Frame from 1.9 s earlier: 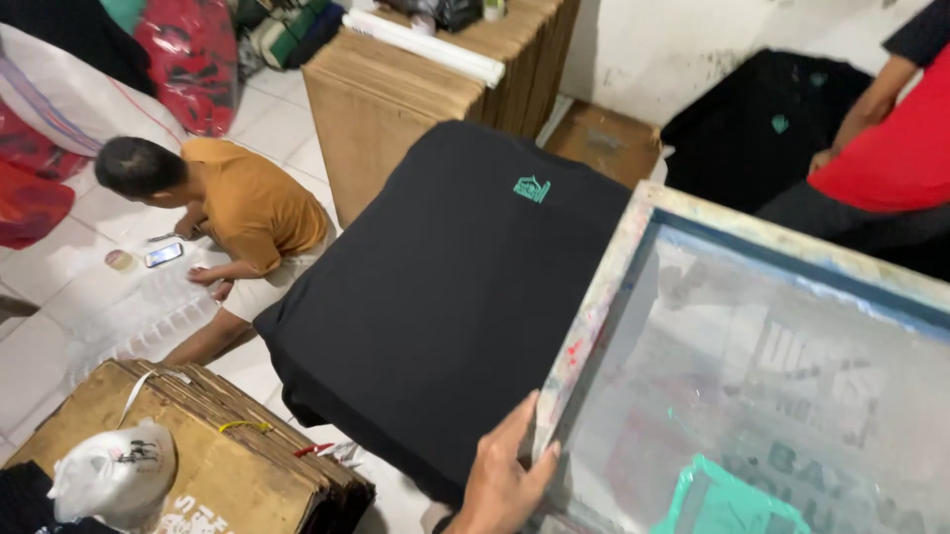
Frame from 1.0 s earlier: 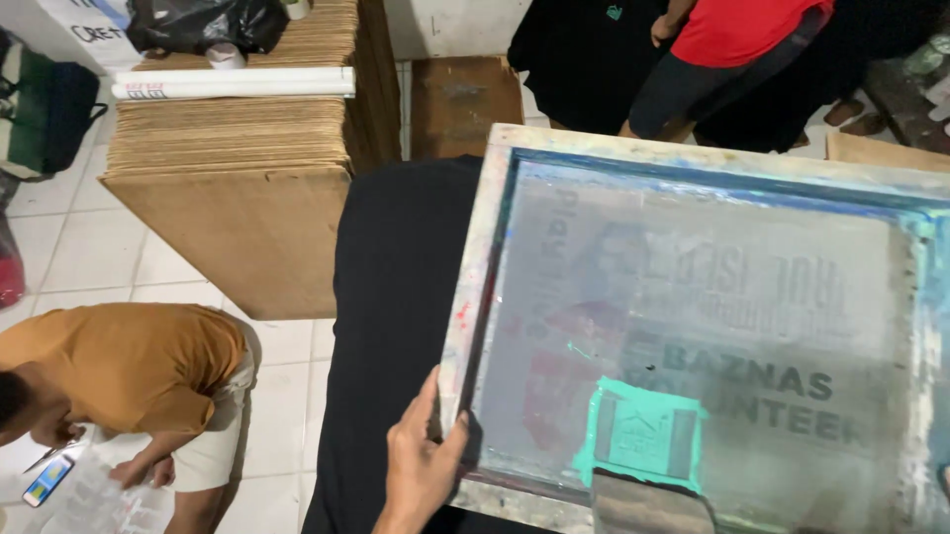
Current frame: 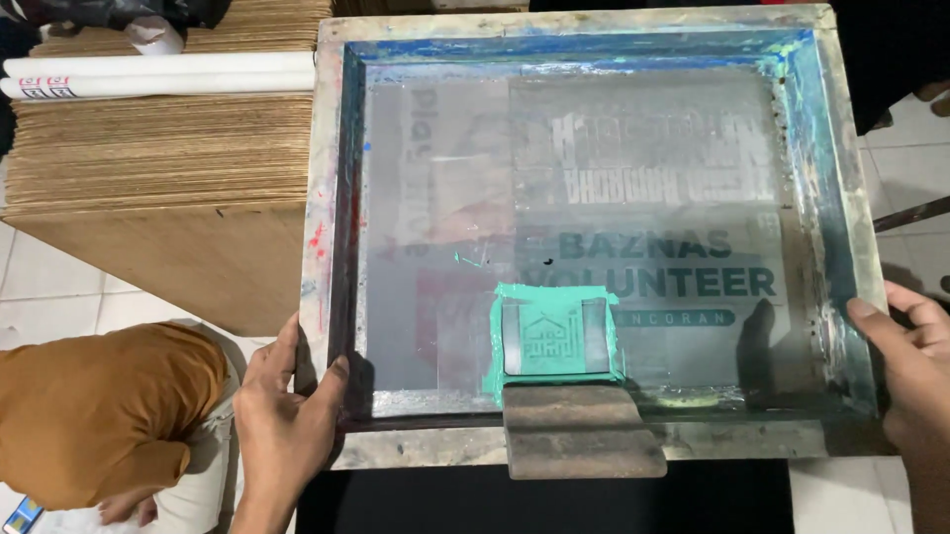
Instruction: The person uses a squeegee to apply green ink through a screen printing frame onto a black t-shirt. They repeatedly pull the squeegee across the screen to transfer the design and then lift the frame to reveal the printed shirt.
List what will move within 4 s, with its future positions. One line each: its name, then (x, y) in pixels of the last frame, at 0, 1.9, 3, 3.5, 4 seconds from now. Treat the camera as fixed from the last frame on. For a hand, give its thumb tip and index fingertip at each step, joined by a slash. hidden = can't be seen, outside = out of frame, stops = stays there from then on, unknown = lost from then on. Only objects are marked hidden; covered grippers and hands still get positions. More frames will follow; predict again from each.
small wooden squeegee: (579, 432) (586, 438) (585, 431) (581, 450) (588, 457)
left hand: (335, 367)/(300, 310) (448, 458)/(415, 410) unknown
right hand: (857, 299)/(870, 280) (299, 422)/(366, 414) (314, 434)/(361, 415) (879, 462)/(884, 483) (922, 444)/(923, 456)

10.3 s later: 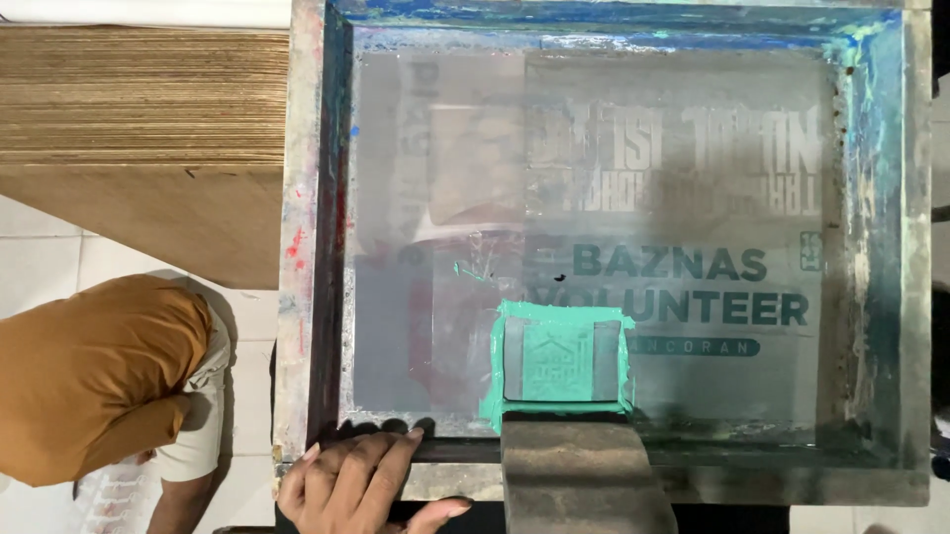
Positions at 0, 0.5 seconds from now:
small wooden squeegee: (582, 481) (588, 408)
right hand: (869, 530)/(869, 491) (611, 427)/(596, 392)

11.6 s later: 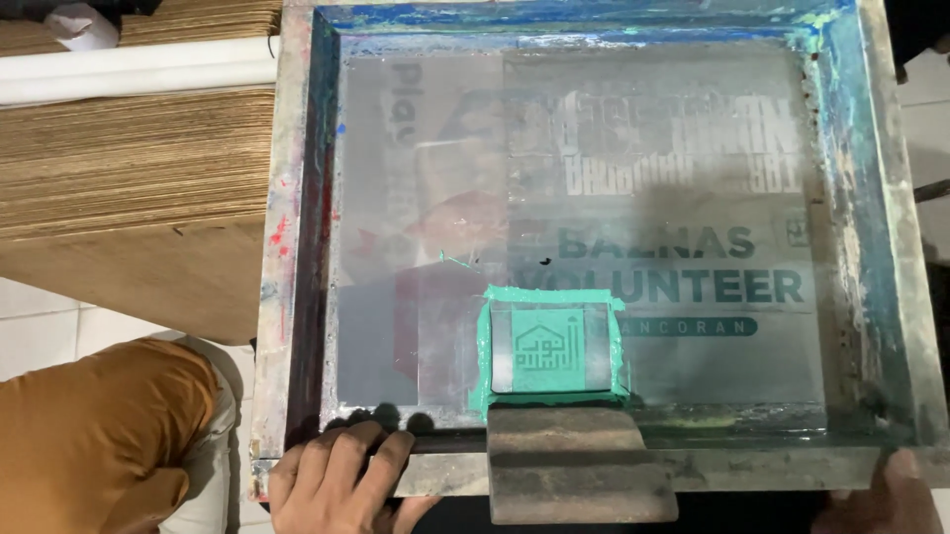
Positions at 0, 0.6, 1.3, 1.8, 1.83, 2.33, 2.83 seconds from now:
wooden screen printing frame: (586, 234) (579, 237) (566, 248) (567, 249) (566, 249) (567, 250) (574, 232)
small wooden squeegee: (576, 463) (577, 460) (578, 412) (565, 381) (566, 397) (576, 386) (582, 456)

